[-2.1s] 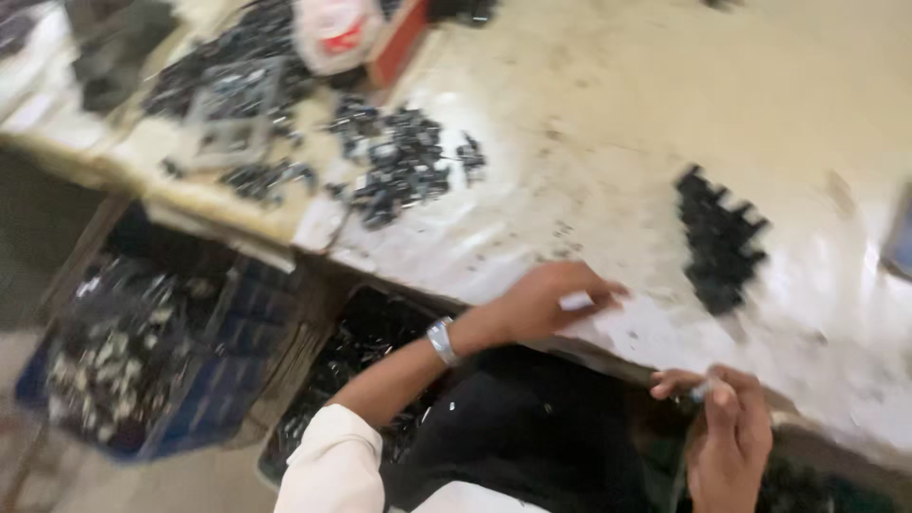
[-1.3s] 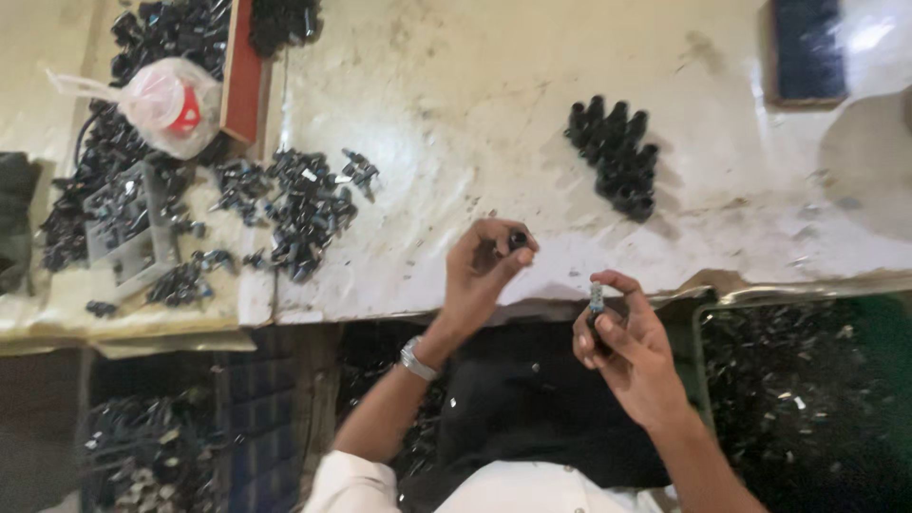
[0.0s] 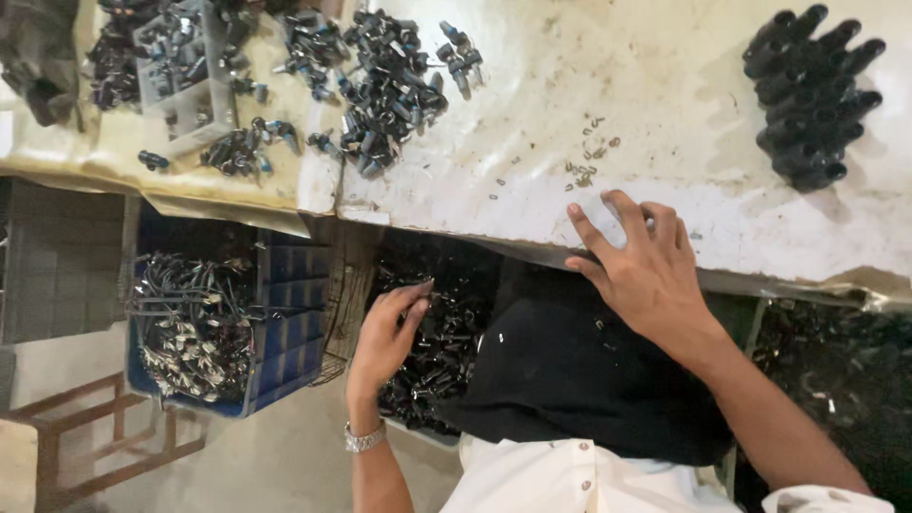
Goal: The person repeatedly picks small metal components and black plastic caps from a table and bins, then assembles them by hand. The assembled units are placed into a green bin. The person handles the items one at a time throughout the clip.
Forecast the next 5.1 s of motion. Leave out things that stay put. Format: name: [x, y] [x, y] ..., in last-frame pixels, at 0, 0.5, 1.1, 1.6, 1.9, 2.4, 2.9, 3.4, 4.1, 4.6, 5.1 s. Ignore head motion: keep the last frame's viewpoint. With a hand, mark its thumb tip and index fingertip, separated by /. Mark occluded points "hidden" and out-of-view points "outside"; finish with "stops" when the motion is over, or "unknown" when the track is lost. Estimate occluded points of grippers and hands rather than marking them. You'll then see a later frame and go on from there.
metal lock cylinder with key: hidden [447, 34] [572, 255] [683, 311] [762, 371] [780, 298] [709, 273] [661, 288] [621, 295] hidden hidden
black plastic cap: hidden hidden hidden hidden [780, 102] [762, 157] [639, 264] [597, 265] [588, 289] hidden hidden
left hand: [428, 298]/[430, 269] [449, 70]/[458, 52] [558, 247]/[573, 248] [649, 217]/[649, 218] [780, 135]/[799, 89] [770, 170]/[746, 146] [642, 281]/[615, 247] [609, 276]/[600, 239] [613, 308]/[599, 264] [647, 336]/[663, 299] [428, 334]/[443, 308]
right hand: [572, 263]/[573, 215] [701, 275]/[706, 265] [609, 258]/[618, 249] [702, 319]/[698, 300] [799, 361]/[773, 349] [787, 318]/[782, 285] [736, 284]/[719, 271] [682, 295]/[676, 287] [632, 286]/[634, 273] [696, 304]/[690, 289] [586, 230]/[583, 202]

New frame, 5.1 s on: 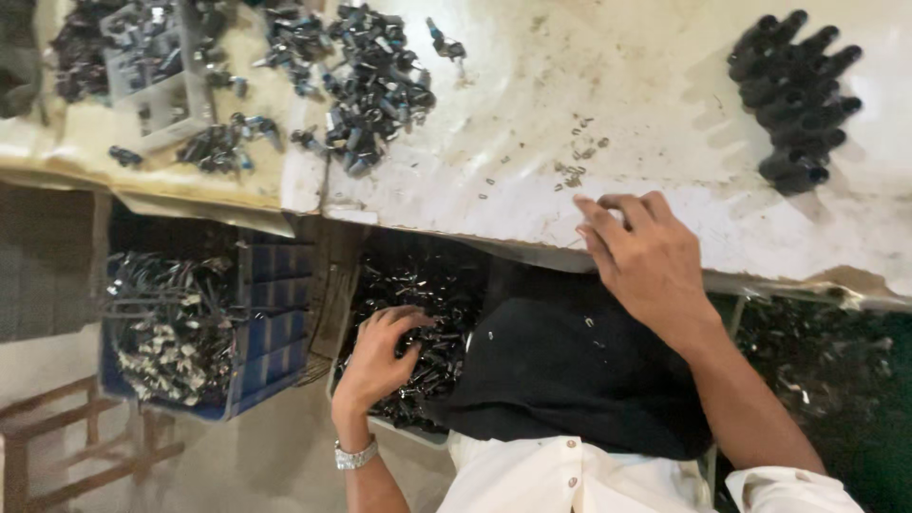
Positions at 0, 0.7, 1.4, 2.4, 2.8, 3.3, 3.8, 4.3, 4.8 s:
metal lock cylinder with key: hidden [437, 78] [621, 245] [747, 300] [766, 316] [699, 233] [639, 266] [543, 318] hidden
black plastic cap: hidden hidden hidden [759, 33] [763, 24] [652, 249] [621, 267] [513, 324] hidden
left hand: [421, 339]/[436, 312] [450, 89]/[441, 75] [586, 262]/[599, 262] [662, 127]/[664, 116] [751, 36]/[773, 3] [656, 256]/[687, 228] [617, 274]/[643, 213] [501, 324]/[492, 252] [465, 122]/[465, 103]
right hand: [580, 235]/[577, 207] [692, 208]/[694, 193] [650, 233]/[658, 232] [772, 282]/[747, 282] [766, 335]/[777, 298] [706, 238]/[685, 237] [656, 255]/[668, 248] [593, 281]/[584, 264] [627, 204]/[637, 196]

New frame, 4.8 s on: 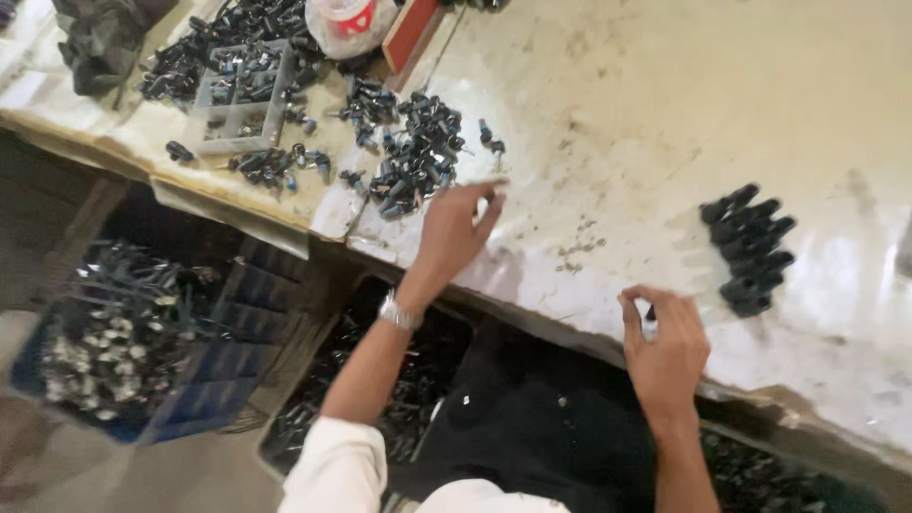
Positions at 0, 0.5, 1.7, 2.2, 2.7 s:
metal lock cylinder with key: [492, 140] [513, 203] [608, 394] [731, 414] [614, 386]
black plastic cap: hidden hidden hidden [712, 216] [595, 362]
left hand: [501, 202]/[503, 188] [504, 204]/[513, 195] [598, 386]/[605, 379] [711, 228]/[720, 207] [586, 368]/[615, 321]
right hand: [622, 296]/[632, 291] [643, 360]/[653, 346] [622, 403]/[633, 372] [742, 423]/[738, 402] [630, 401]/[630, 387]

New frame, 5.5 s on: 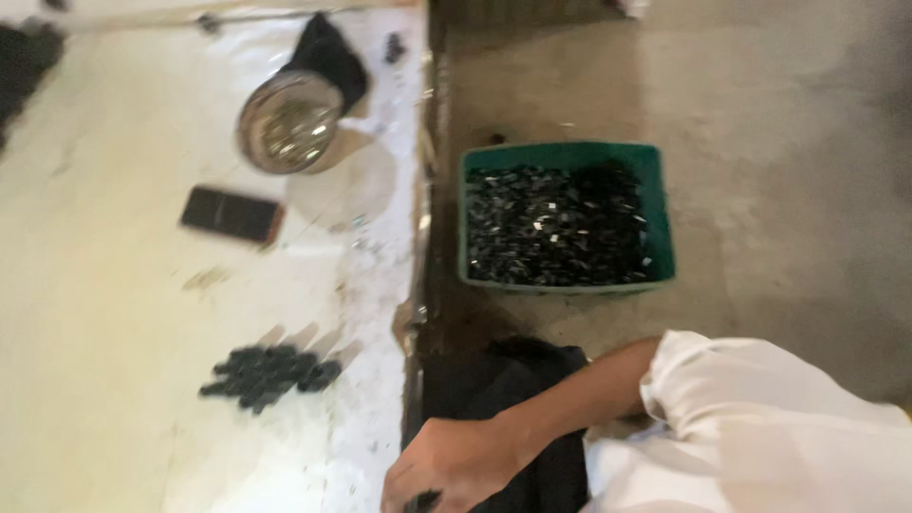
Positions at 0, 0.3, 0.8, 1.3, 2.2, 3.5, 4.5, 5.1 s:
metal lock cylinder with key: hidden [401, 512] [398, 460] [408, 435] outside outside outside outside
right hand: outside/[400, 509] outside/[393, 503] [408, 443]/[398, 437] [418, 417]/[414, 408] [363, 485]/[355, 483] [357, 500]/[346, 501] [381, 396]/[368, 403] [419, 329]/[393, 329]

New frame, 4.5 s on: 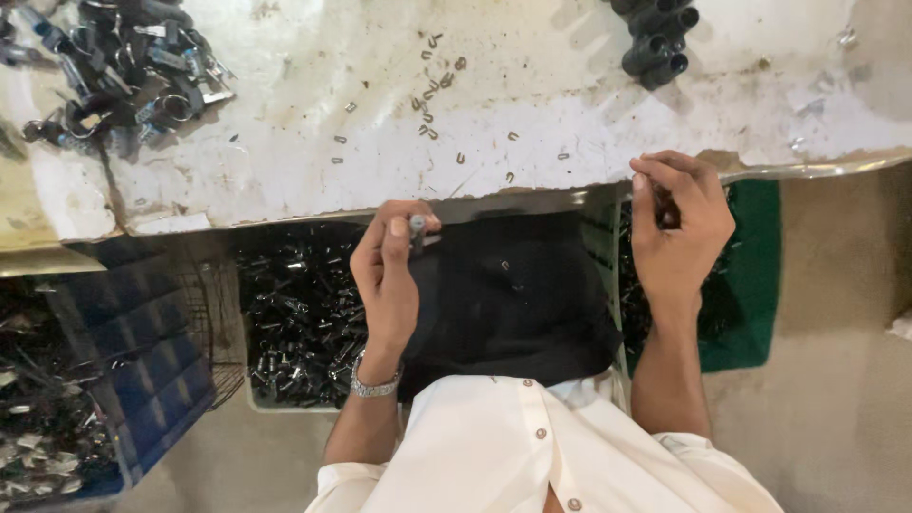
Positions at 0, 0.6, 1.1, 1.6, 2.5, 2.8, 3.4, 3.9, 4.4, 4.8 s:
metal lock cylinder with key: [416, 228] [353, 197] [274, 146] [340, 175] [532, 179] [570, 161] [574, 218] [458, 216] [525, 223] [540, 228]
left hand: [400, 221]/[427, 220] [367, 198]/[345, 171] [286, 159]/[262, 133] [375, 176]/[368, 167] [543, 180]/[538, 157] [562, 199]/[576, 137] [560, 248]/[568, 204] [471, 234]/[453, 197] [531, 240]/[520, 203] [533, 252]/[531, 223]
right hand: [642, 174]/[642, 163] [715, 206]/[730, 176] [722, 171]/[764, 131] [705, 171]/[721, 162] [576, 190]/[581, 182] [601, 190]/[612, 183] [578, 220]/[599, 212] [512, 218]/[510, 188] [572, 222]/[576, 201] [553, 229]/[563, 224]

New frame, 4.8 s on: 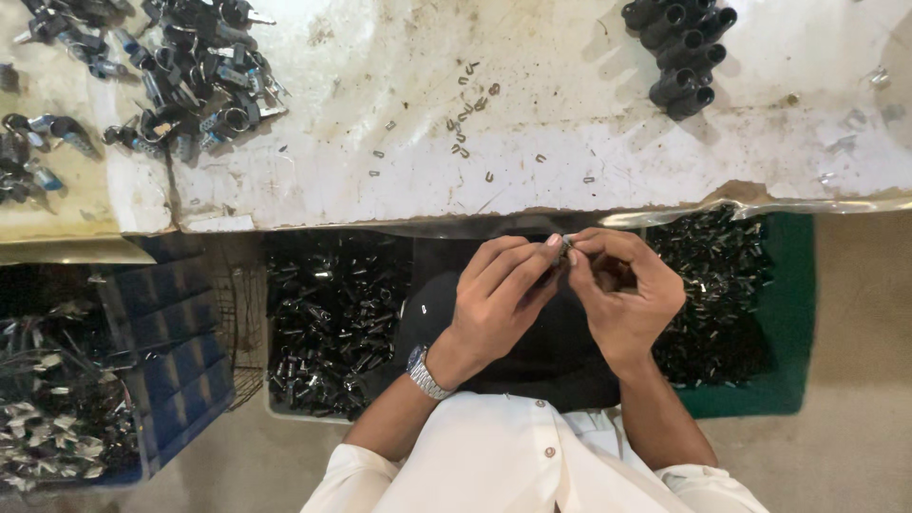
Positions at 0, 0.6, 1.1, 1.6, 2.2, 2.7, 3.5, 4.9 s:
metal lock cylinder with key: [563, 247] [667, 225] [660, 223] [539, 272] hidden hidden hidden hidden
black plastic cap: [644, 8] [644, 8] [594, 164] [525, 269] hidden hidden hidden hidden
metal lock cylinder with key: hidden hidden hidden hidden hidden [227, 147] [518, 247] [572, 168]
left hand: [555, 270]/[555, 240] [627, 105]/[647, 65] [623, 165]/[641, 130] [519, 265]/[542, 196] [325, 278]/[331, 248] [255, 140]/[222, 122] [508, 239]/[522, 244] [548, 204]/[564, 171]
right hand: [576, 249]/[586, 244] [682, 226]/[674, 216] [677, 238]/[661, 210] [542, 283]/[548, 266] [526, 207]/[541, 165] [608, 199]/[615, 199] [537, 236]/[550, 229] [594, 184]/[589, 168]

